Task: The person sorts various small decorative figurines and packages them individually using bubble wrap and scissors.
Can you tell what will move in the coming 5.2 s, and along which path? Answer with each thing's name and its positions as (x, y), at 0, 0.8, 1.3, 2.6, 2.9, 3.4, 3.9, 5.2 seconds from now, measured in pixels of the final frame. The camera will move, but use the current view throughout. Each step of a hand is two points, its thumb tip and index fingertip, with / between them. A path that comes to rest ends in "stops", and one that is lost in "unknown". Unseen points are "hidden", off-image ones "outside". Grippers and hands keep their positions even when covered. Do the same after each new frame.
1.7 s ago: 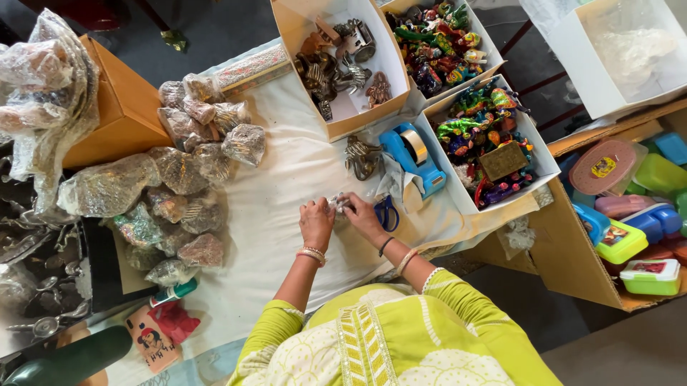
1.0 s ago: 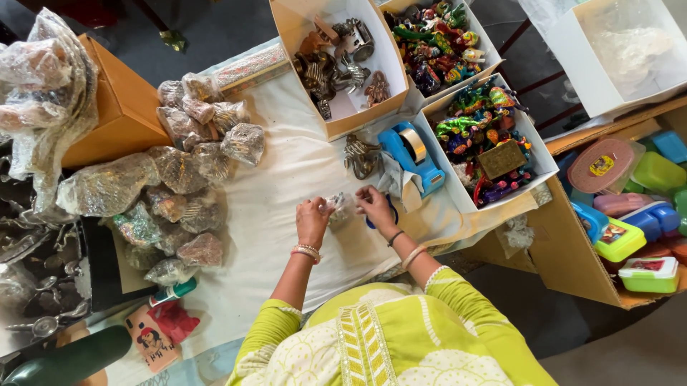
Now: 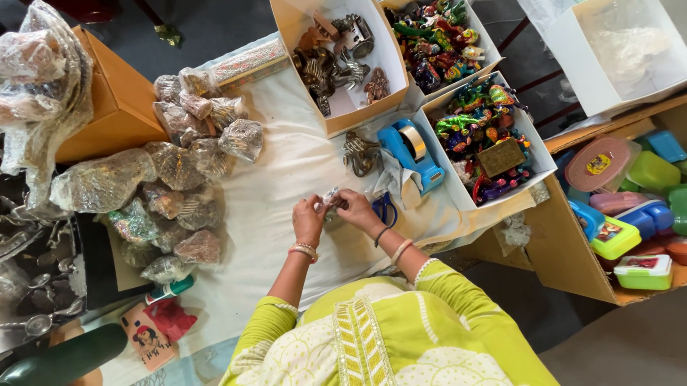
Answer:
left hand: (328, 205)/(320, 203) (331, 206)/(323, 203) (332, 208)/(323, 203) (331, 206)/(322, 200) (328, 206)/(321, 201) (326, 210)/(322, 200) (322, 208)/(323, 200) (332, 212)/(322, 184)
right hand: (337, 208)/(333, 202) (443, 172)/(444, 166) (435, 166)/(439, 166) (410, 208)/(414, 207) (342, 207)/(344, 207) (334, 204)/(338, 201) (336, 209)/(339, 202) (332, 216)/(334, 195)

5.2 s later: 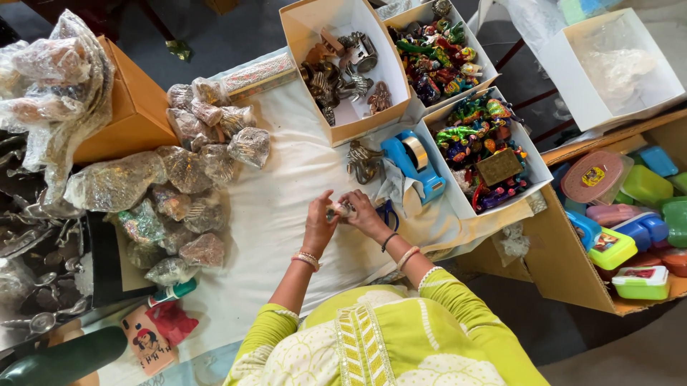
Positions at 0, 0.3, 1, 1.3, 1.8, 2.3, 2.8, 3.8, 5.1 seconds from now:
left hand: (338, 217)/(329, 189) (342, 218)/(339, 194) (344, 218)/(340, 205) (344, 218)/(340, 206) (342, 217)/(339, 207) (342, 218)/(338, 206) (342, 217)/(338, 205) (341, 219)/(339, 204) (341, 217)/(335, 199)
right hand: (337, 221)/(339, 201) (357, 215)/(360, 198) (434, 180)/(438, 177) (436, 176)/(440, 177) (443, 186)/(453, 176) (439, 190)/(439, 190) (407, 214)/(411, 213) (339, 202)/(341, 201) (367, 201)/(367, 195)

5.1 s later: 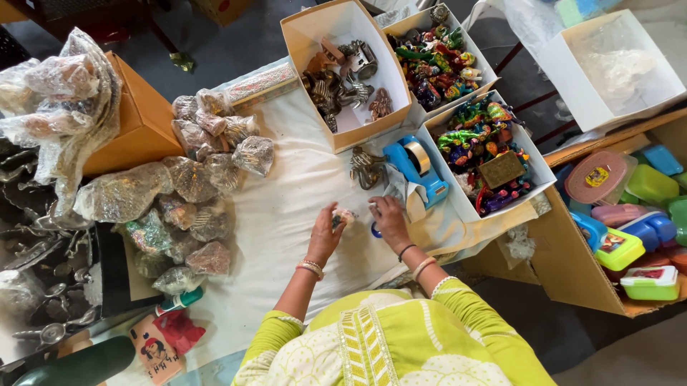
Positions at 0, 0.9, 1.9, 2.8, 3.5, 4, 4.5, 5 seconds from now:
small bubble-wrapped figurine: (342, 219) (338, 218) (289, 212) (271, 209) (270, 222) (262, 186) (226, 150) (226, 149)
left hand: (344, 223)/(339, 206) (340, 223)/(328, 208) (288, 220)/(281, 212) (267, 229)/(268, 210) (278, 229)/(272, 212) (262, 197)/(256, 192) (229, 152)/(221, 162) (228, 162)/(210, 160)
right hand: (370, 207)/(370, 201) (351, 223)/(351, 209) (341, 214)/(345, 205) stops

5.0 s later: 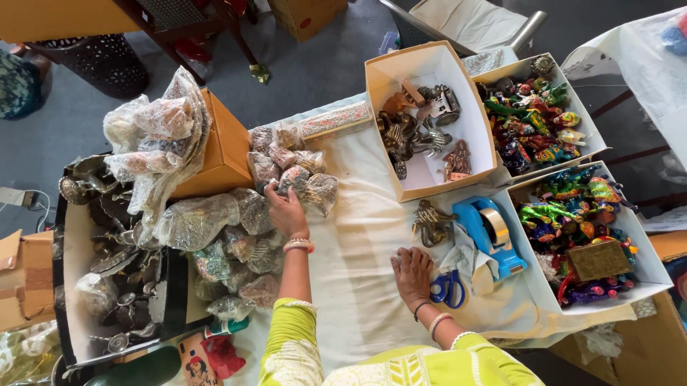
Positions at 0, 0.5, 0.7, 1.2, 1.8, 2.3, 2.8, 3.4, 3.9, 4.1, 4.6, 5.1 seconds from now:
small clear bubble wrap sheet: hidden hidden hidden hidden hidden hidden hidden hidden outside outside (346, 320) (398, 303)
left hand: (291, 190)/(275, 187) (375, 293)/(366, 271) (375, 293)/(366, 269) (373, 294)/(365, 273) (369, 325)/(360, 303) outside outside (286, 360)/(283, 355) outside outside (338, 342)/(336, 322) (391, 319)/(380, 316)
right hand: (392, 259)/(399, 253) (395, 254)/(403, 248) (396, 253)/(403, 248) (397, 263)/(403, 253) (411, 251)/(415, 239) (393, 244)/(396, 232) (396, 246)/(396, 230) (402, 245)/(401, 228) (391, 252)/(386, 241) (348, 303)/(338, 294) (354, 325)/(352, 307) (417, 298)/(413, 296)

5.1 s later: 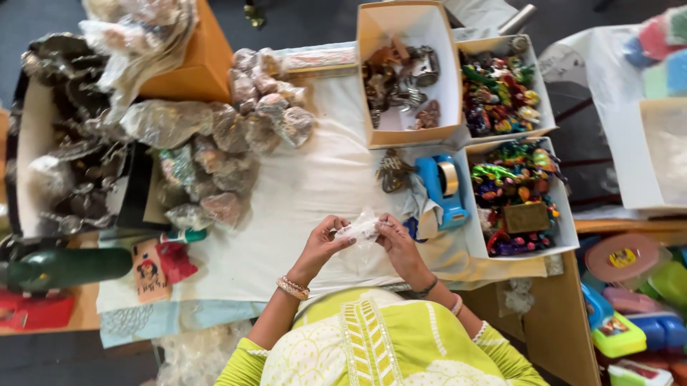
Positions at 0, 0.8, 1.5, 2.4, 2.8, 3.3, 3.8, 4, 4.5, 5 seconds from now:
small clear bubble wrap sheet: (361, 227) (381, 232) (380, 225) (386, 218) (381, 227) (396, 212) (375, 216) (370, 221) (362, 221) (356, 227)
left hand: (352, 239)/(342, 235) (371, 222)/(366, 222) (373, 218)/(367, 218) (354, 202)/(357, 205) (373, 217)/(378, 212) (353, 218)/(355, 209) (352, 217)/(351, 212) (354, 223)/(354, 216) (350, 223)/(347, 223) (330, 209)/(327, 211)
right hand: (379, 226)/(376, 225) (397, 221)/(400, 216) (387, 231)/(393, 214) (422, 206)/(413, 207) (384, 223)/(387, 211) (414, 200)/(408, 201) (413, 213)/(407, 213) (408, 218)/(407, 208) (373, 217)/(374, 219) (380, 213)/(379, 208)

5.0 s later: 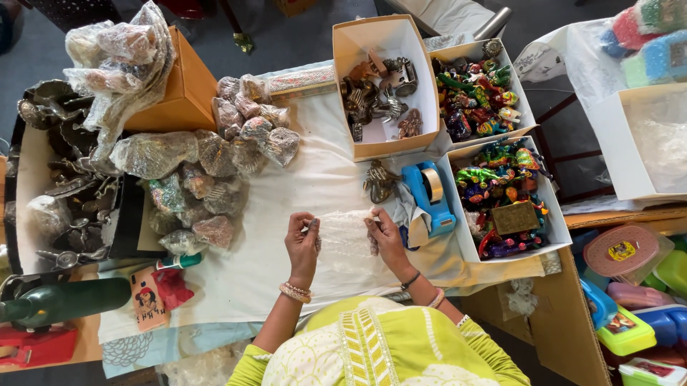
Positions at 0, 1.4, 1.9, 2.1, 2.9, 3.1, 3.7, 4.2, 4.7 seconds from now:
small clear bubble wrap sheet: (345, 236) (349, 241) (339, 231) (336, 227) (334, 227) (333, 225) (333, 225) (333, 221) (326, 215)
left hand: (317, 220)/(314, 222) (349, 215)/(344, 215) (324, 209)/(324, 212) (312, 206)/(312, 207) (324, 241)/(323, 222) (328, 252)/(314, 215) (314, 245)/(312, 235) (307, 227)/(299, 221) (304, 232)/(294, 219)
right hand: (368, 220)/(368, 216) (355, 229)/(362, 231) (357, 242)/(355, 235) (361, 229)/(359, 220) (347, 228)/(341, 214) (350, 239)/(343, 200) (362, 230)/(353, 213) (360, 201)/(361, 199) (339, 232)/(332, 207)

